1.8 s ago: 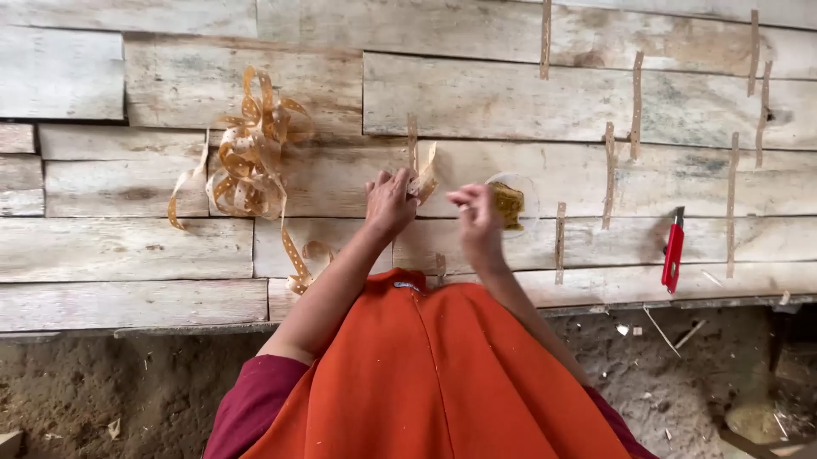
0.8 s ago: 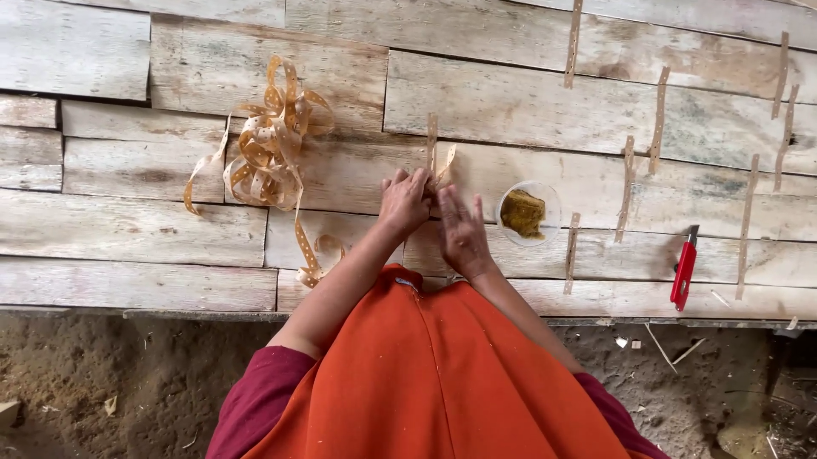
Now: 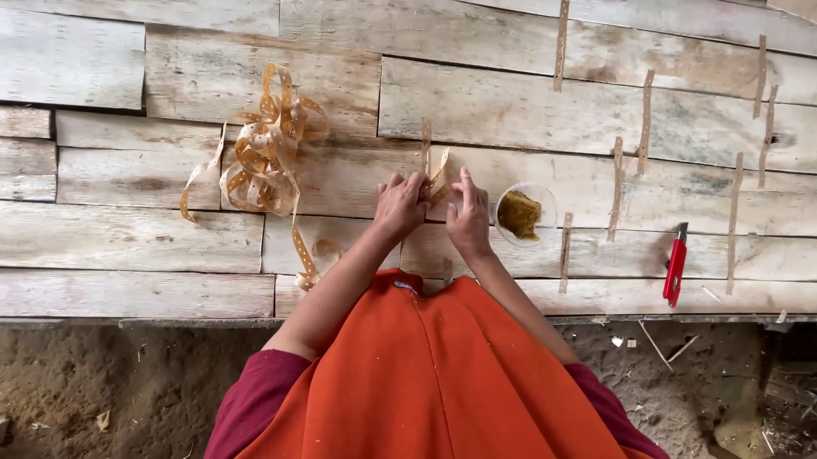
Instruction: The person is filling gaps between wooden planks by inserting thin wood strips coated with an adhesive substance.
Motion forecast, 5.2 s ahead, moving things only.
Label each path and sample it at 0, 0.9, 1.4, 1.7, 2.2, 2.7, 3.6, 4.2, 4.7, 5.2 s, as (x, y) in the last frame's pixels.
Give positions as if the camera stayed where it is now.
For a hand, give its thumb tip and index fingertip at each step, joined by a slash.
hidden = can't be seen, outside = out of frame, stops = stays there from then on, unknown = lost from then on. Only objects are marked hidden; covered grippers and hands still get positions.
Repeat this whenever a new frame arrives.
short perforated tape strip: (439, 176) (434, 171) (434, 170) (433, 169) (433, 172) (423, 182) (546, 210) (559, 212) (528, 209) (527, 206)
left hand: (428, 206)/(425, 186) (417, 194)/(422, 180) (413, 210)/(425, 179) (410, 207)/(422, 184) (411, 207)/(424, 178) (425, 195)/(430, 182) (491, 227)/(492, 187) (540, 230)/(531, 218) (522, 216)/(513, 203) (513, 222)/(516, 211)
right hand: (451, 206)/(463, 168) (429, 202)/(445, 183) (425, 214)/(439, 172) (422, 221)/(437, 172) (415, 242)/(437, 190) (430, 209)/(443, 193) (532, 213)/(531, 218) (555, 216)/(555, 219) (521, 213)/(566, 191) (512, 211)/(550, 191)

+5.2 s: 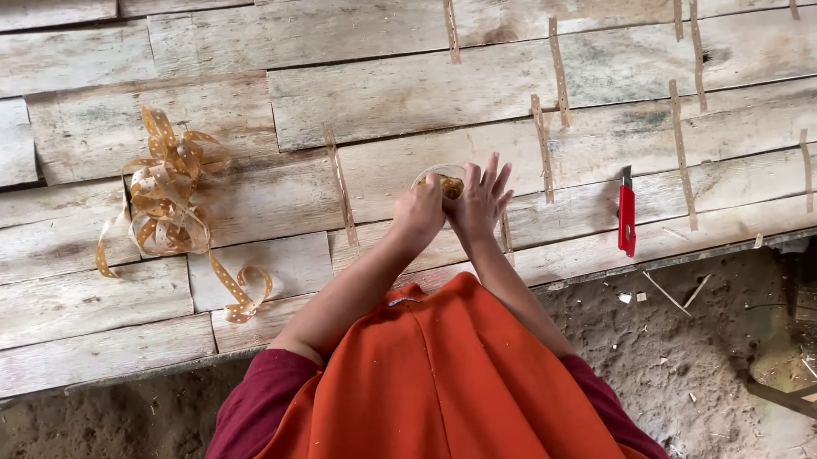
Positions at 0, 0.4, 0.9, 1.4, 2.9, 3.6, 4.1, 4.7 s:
short perforated tape strip: (446, 189) (435, 199) (440, 188) (449, 185) (334, 239) (334, 245) (332, 251) (335, 253)
left hand: (433, 208)/(433, 196) (423, 217)/(429, 211) (408, 205)/(419, 182) (428, 242)/(447, 193) (326, 217)/(325, 217) (330, 228)/(318, 221) (318, 238)/(324, 223) (329, 250)/(330, 222)
right hand: (433, 197)/(467, 168) (438, 194)/(468, 170) (446, 200)/(448, 187) (459, 195)/(461, 188) (326, 252)/(334, 251) (326, 259)/(328, 264) (327, 260)/(328, 264) (328, 261)/(333, 274)

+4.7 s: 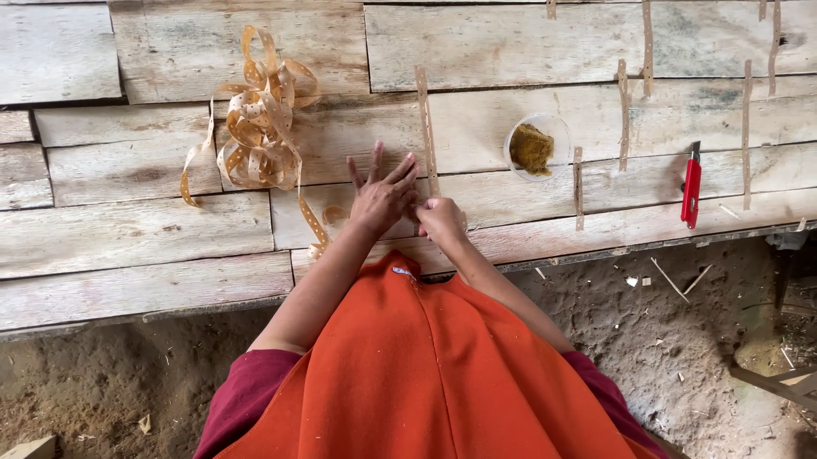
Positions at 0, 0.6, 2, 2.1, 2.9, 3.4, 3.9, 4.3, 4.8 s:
long perforated tape strip: hidden hidden hidden hidden hidden hidden (321, 171) (366, 126) (417, 131)
left hand: (416, 195)/(417, 168) (418, 210)/(412, 153) (409, 192)/(411, 153) (416, 196)/(407, 152) (394, 190)/(405, 157) (290, 188)/(308, 164) (293, 177)/(309, 156) (241, 112)/(242, 89) (378, 152)/(379, 119)
right hand: (414, 207)/(417, 220) (411, 184)/(436, 158) (410, 215)/(435, 188) (419, 185)/(443, 172) (426, 150)/(433, 147) (327, 204)/(327, 202) (343, 178)/(327, 170) (454, 113)/(458, 122) (462, 144)/(453, 121)

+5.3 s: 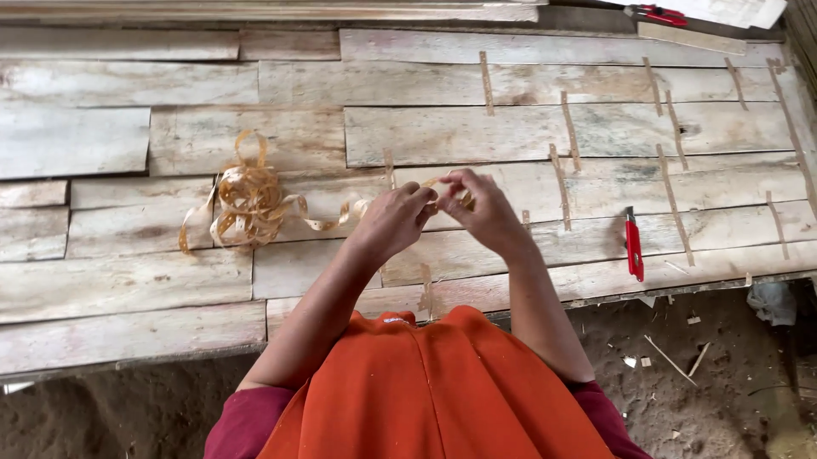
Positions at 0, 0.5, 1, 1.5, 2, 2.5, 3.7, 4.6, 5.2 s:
long perforated tape strip: (434, 185) (456, 179) (454, 203) (506, 182) (527, 193) (498, 200) (480, 210) (392, 190) (346, 185)
left hand: (430, 211)/(431, 204) (453, 212)/(452, 211) (419, 165)/(426, 163) (505, 228)/(502, 156) (479, 226)/(477, 231) (478, 217)/(478, 217) (501, 221)/(503, 214) (363, 169)/(391, 171) (346, 156)/(334, 142)
right hand: (435, 203)/(439, 183) (479, 204)/(481, 191) (468, 190)/(470, 195) (529, 174)/(521, 165) (565, 178)/(568, 169) (581, 183)/(596, 167) (483, 235)/(471, 207) (392, 197)/(397, 181) (355, 197)/(353, 202)

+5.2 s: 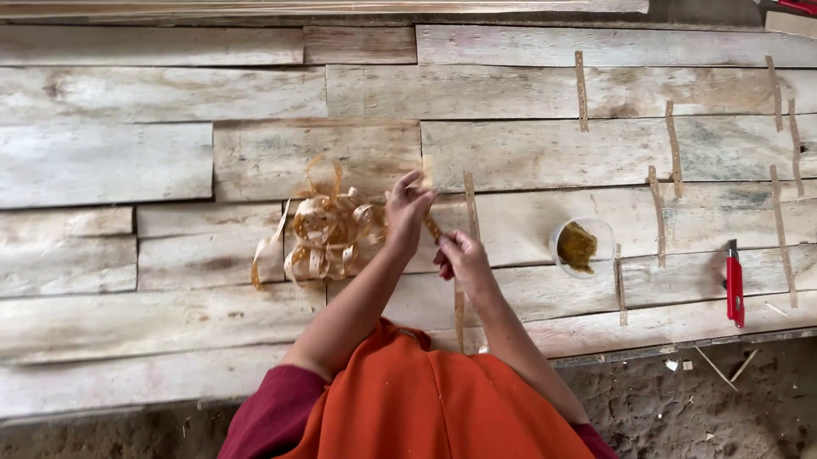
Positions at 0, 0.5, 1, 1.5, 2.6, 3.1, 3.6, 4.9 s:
long perforated tape strip: (431, 224) (415, 173) (421, 154) (418, 152) (418, 147) (418, 149) (419, 148) (420, 142)
left hand: (434, 193)/(418, 173) (415, 118)/(421, 119) (420, 105)/(414, 101) (414, 99)/(414, 94) (418, 148)/(428, 130) (419, 168)/(431, 150) (427, 189)/(429, 152) (428, 204)/(423, 142)
right hand: (442, 239)/(438, 242) (424, 216)/(422, 217) (423, 191)/(422, 194) (420, 190)/(422, 194) (419, 185)/(417, 196) (418, 190)/(416, 202) (417, 192)/(415, 205) (442, 133)/(463, 122)

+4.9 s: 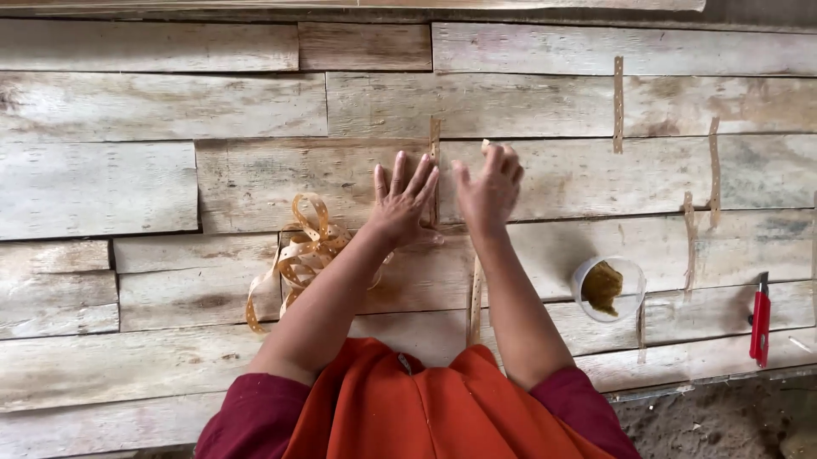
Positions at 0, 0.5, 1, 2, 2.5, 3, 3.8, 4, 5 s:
curled perforated tape strip: (477, 274) (476, 256) (472, 235) (476, 262) (602, 302) (629, 294) (599, 315) (635, 434) (490, 407)
left hand: (442, 243)/(438, 171) (440, 241)/(435, 169) (446, 234)/(435, 161) (432, 223)/(452, 172) (566, 324)/(561, 333) (592, 312)/(587, 325) (638, 348)/(637, 364) (631, 386)/(637, 407) (479, 353)/(469, 328)
right hand: (460, 163)/(486, 153) (425, 141)/(468, 119) (425, 130)/(476, 85) (449, 246)/(458, 230) (655, 276)/(656, 266) (724, 266)/(753, 260) (590, 315)/(580, 277) (588, 312)/(575, 276) (480, 420)/(484, 378)

